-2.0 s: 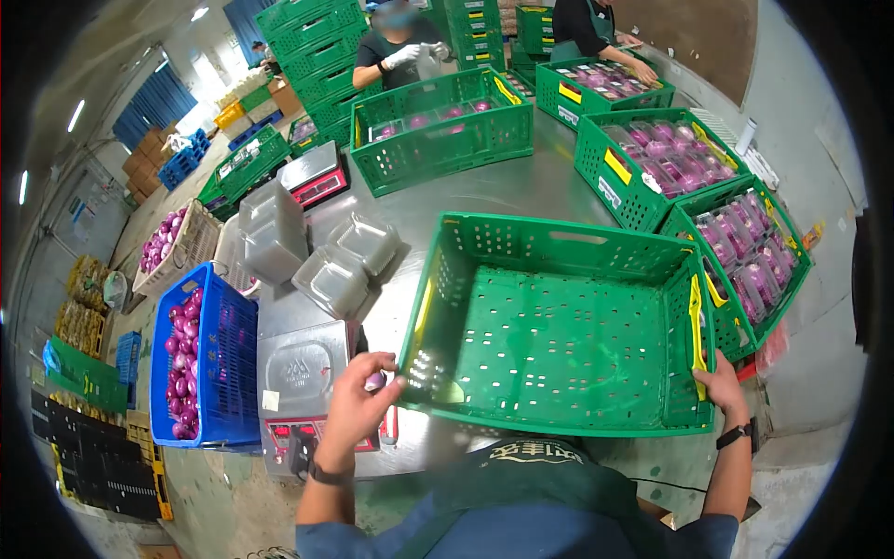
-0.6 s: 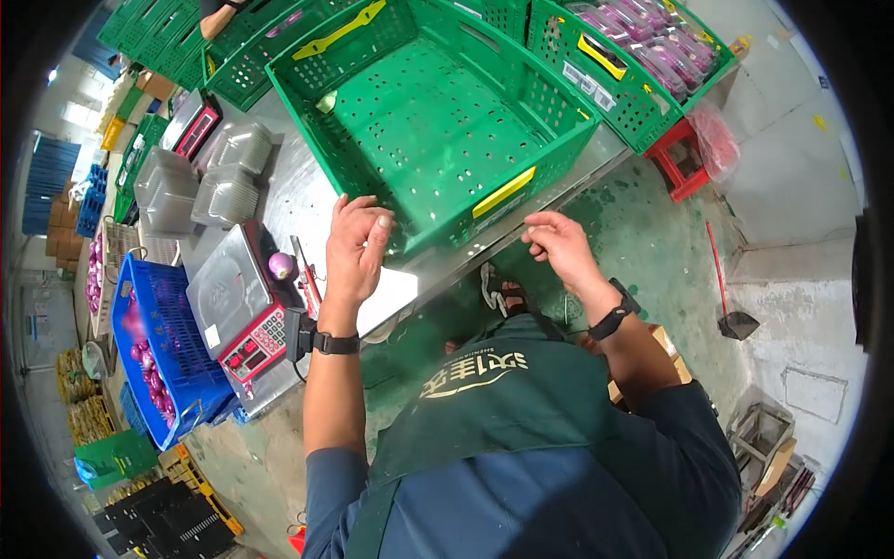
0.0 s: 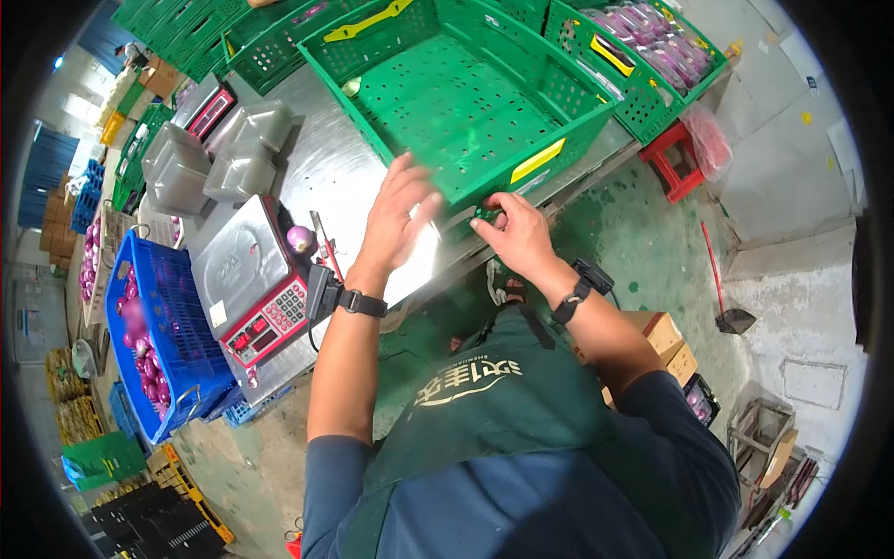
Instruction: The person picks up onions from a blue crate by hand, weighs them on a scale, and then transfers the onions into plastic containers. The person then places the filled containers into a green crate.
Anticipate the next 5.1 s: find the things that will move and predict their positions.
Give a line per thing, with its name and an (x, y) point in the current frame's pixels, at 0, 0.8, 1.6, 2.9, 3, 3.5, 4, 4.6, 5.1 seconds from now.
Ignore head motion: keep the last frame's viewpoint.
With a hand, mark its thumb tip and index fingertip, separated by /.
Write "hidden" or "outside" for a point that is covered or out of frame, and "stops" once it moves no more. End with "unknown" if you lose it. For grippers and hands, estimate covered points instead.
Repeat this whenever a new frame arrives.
white label scrap: hidden (451, 271) (550, 284) (224, 356) (208, 381) (189, 459) hidden hidden hidden
clear plastic clamshell container: (249, 151) (249, 151) (249, 151) (249, 151) (249, 151) (249, 151) (247, 157) (232, 260) (234, 268)
left hand: (437, 198)/(435, 195) (447, 196)/(441, 190) (400, 283)/(380, 277) (224, 366)/(225, 359) (206, 390)/(207, 385) (165, 472)/(159, 476) (147, 367)/(138, 360) (125, 373)/(128, 361) (119, 360)/(130, 343)
right hand: (479, 222)/(490, 207) (459, 291)/(466, 289) (557, 295)/(562, 274) (229, 360)/(220, 347) (223, 335)/(218, 323) (230, 198)/(232, 186) (223, 188)/(239, 183) (215, 285)/(214, 276) (137, 363)/(123, 348)

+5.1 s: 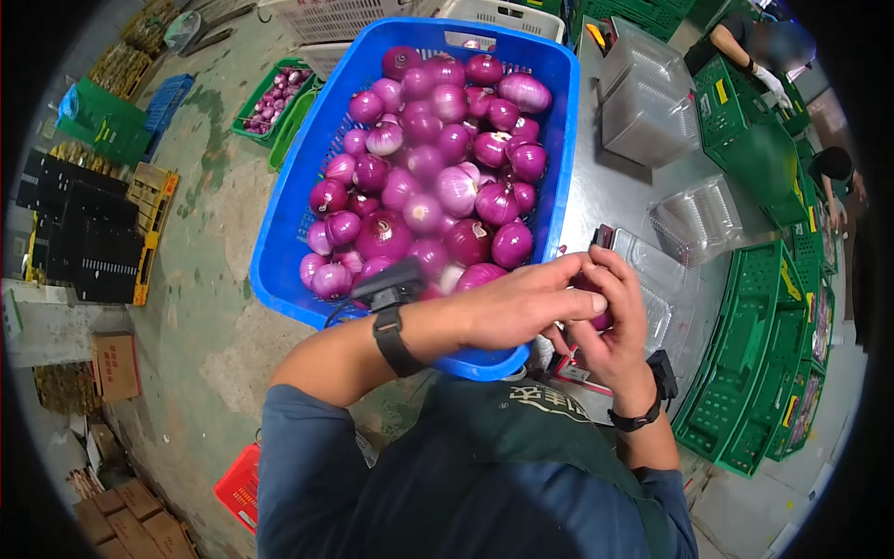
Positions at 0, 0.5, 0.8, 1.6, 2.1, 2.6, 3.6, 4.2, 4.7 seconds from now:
clear plastic clamshell container: (645, 291) (645, 291) (645, 291) (645, 291) (645, 291) (645, 291) (639, 306) (647, 323) (719, 359)
red onion: (596, 305) (667, 333) (683, 340) (698, 354) (688, 344) (645, 326) (637, 345) (637, 345) (712, 387)
red onion: hidden hidden hidden hidden (447, 168) (659, 289) (650, 311) (650, 311) (737, 354)
red onion: hidden hidden hidden hidden (512, 115) (635, 331) (623, 323) (623, 323) (721, 363)
left hand: (593, 297)/(605, 279) (514, 261)/(521, 238) (469, 220)/(476, 189) (441, 141)/(423, 114) (493, 100)/(530, 114) (690, 323)/(688, 280) (614, 327)/(611, 303) (617, 351)/(615, 343) (686, 383)/(687, 375)
right hand: (570, 313)/(589, 267) (679, 321)/(674, 303) (698, 329)/(696, 313) (706, 343)/(711, 331) (692, 355)/(714, 329) (676, 355)/(684, 331) (710, 310)/(709, 304) (679, 386)/(693, 346) (734, 425)/(749, 406)

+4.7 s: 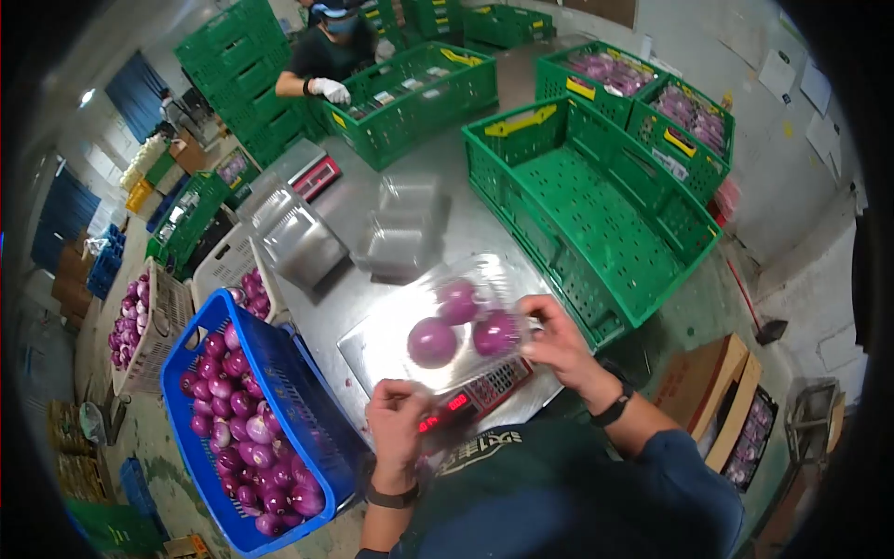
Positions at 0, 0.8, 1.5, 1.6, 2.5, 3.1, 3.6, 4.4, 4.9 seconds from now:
green crate with yellow handles: (594, 217) (584, 190) (581, 244) (574, 243) (567, 231) (567, 240) stops
clear plastic clamshell container: (458, 321) (638, 251) (682, 240) (647, 212) (532, 183) stops
red onion: (494, 334) (662, 272) (715, 244) (678, 205) hidden hidden hidden hidden hidden
red onion: (457, 300) (652, 239) (682, 214) (640, 189) hidden hidden hidden hidden hidden
red onion: (432, 342) (625, 256) (669, 254) (639, 225) hidden hidden hidden hidden hidden
left hand: (423, 393)/(411, 392) (587, 286)/(582, 252) (605, 315)/(586, 297) (593, 310)/(573, 292) (574, 293)/(555, 277) (325, 378)/(304, 368) (242, 483)/(232, 477) (218, 459)/(220, 450) (282, 423)/(258, 404)
right hand: (522, 345)/(523, 307) (671, 260)/(683, 256) (717, 224)/(725, 211) (669, 191)/(681, 176) (521, 204)/(520, 172) (426, 210)/(422, 199) (532, 282)/(534, 245) (369, 266)/(373, 250) (363, 271)/(376, 264)

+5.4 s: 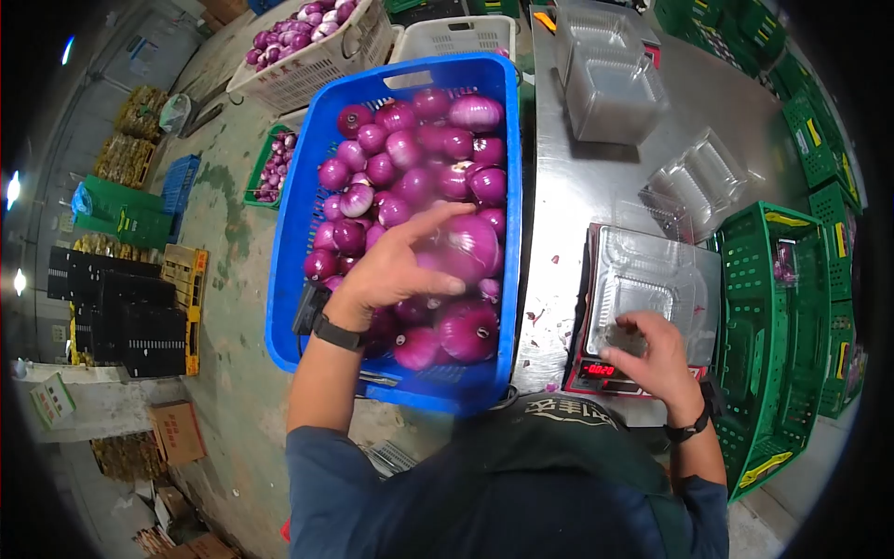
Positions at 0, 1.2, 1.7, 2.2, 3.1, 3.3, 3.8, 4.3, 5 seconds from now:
large red onion: (468, 247) (576, 412) (623, 486) (639, 498) hidden hidden hidden hidden hidden
red onion: hidden hidden hidden hidden hidden hidden (405, 192) (534, 278) (740, 327)
red onion: hidden hidden hidden hidden hidden hidden hidden (509, 330) (707, 360)
left hand: (466, 297)/(468, 209) (560, 453)/(580, 377) (616, 508)/(642, 462) (638, 522)/(663, 485) (354, 267)/(348, 243) (386, 229)/(389, 209) (402, 204)/(411, 178) (500, 330)/(493, 242) (374, 223)/(371, 200)
right hand: (607, 354)/(623, 327) (578, 417)/(589, 374) (637, 477)/(633, 462) (652, 481)/(639, 477) (626, 429)/(623, 431) (625, 439)/(623, 436) (580, 361)/(590, 320) (579, 297)/(528, 259) (742, 338)/(750, 321)

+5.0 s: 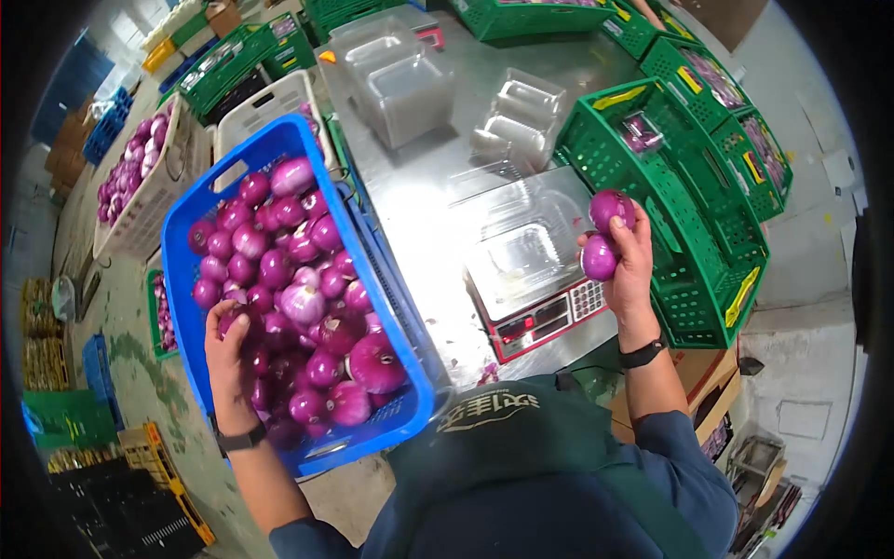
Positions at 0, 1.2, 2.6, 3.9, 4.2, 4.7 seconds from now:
clear plastic clamshell container: (514, 240) (519, 240) (613, 130) (668, 174) stops
red onion: (610, 211) (534, 238) (645, 118) hidden hidden hidden
red onion: (601, 257) (565, 252) (680, 144) hidden hidden hidden
red onion: (237, 326) (529, 274) (664, 172) hidden hidden hidden
left hand: (243, 319)/(235, 301) (498, 297)/(468, 288) (610, 271)/(598, 254) (325, 397)/(295, 395) stops
right hand: (616, 218)/(619, 199) (566, 189)/(565, 176) (695, 137)/(692, 121) (650, 130)/(654, 115) (548, 130)/(545, 117) (500, 147)/(510, 148)

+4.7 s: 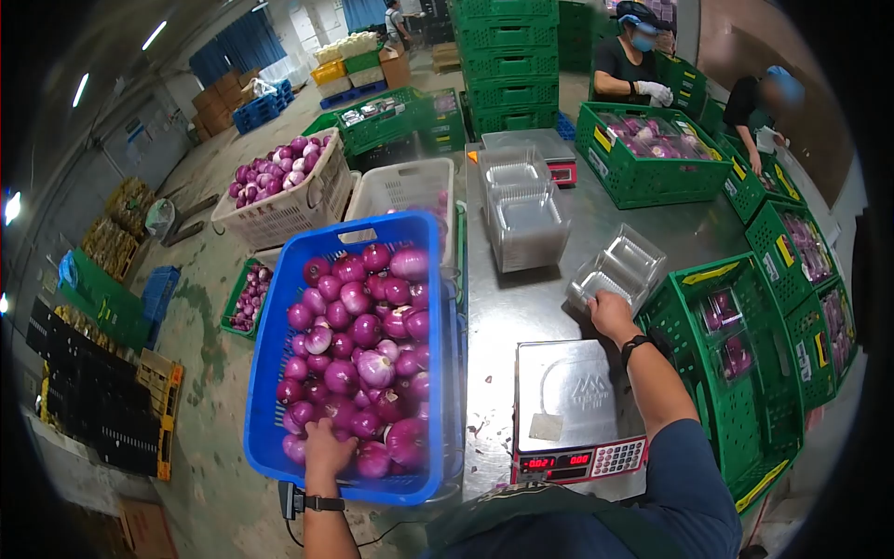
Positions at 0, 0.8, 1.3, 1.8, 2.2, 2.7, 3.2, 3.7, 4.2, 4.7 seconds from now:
clear plastic clamshell container: (617, 274) (563, 390) (563, 390) (563, 390) (563, 390) (563, 390) (563, 390) (563, 390) (563, 390) (563, 381)
red onion: hidden (385, 439) (534, 433) (551, 425) (544, 423) (561, 420) (613, 401) (611, 409) (594, 427) (592, 427)
red onion: hidden hidden hidden hidden hidden hidden (310, 411) (557, 394) (570, 402) (570, 402)
red onion: hidden hidden hidden hidden hidden hidden (319, 464) (558, 441) (566, 434) (555, 432)
left hand: (355, 443)/(330, 425) (371, 446)/(372, 414) (368, 434)/(354, 409) (309, 420)/(305, 390) (276, 423)/(267, 417) (299, 439)/(295, 439) (286, 429)/(306, 389) (582, 404)/(559, 377) (560, 410)/(555, 397) (536, 455)/(525, 443)
right hand: (590, 302)/(599, 305) (502, 479)/(500, 431) (518, 443)/(527, 406) (539, 431)/(547, 398) (530, 430)/(539, 398) (547, 426)/(559, 395) (594, 414)/(617, 374) (613, 433)/(620, 396) (616, 417)/(623, 398) (602, 351)/(609, 325)

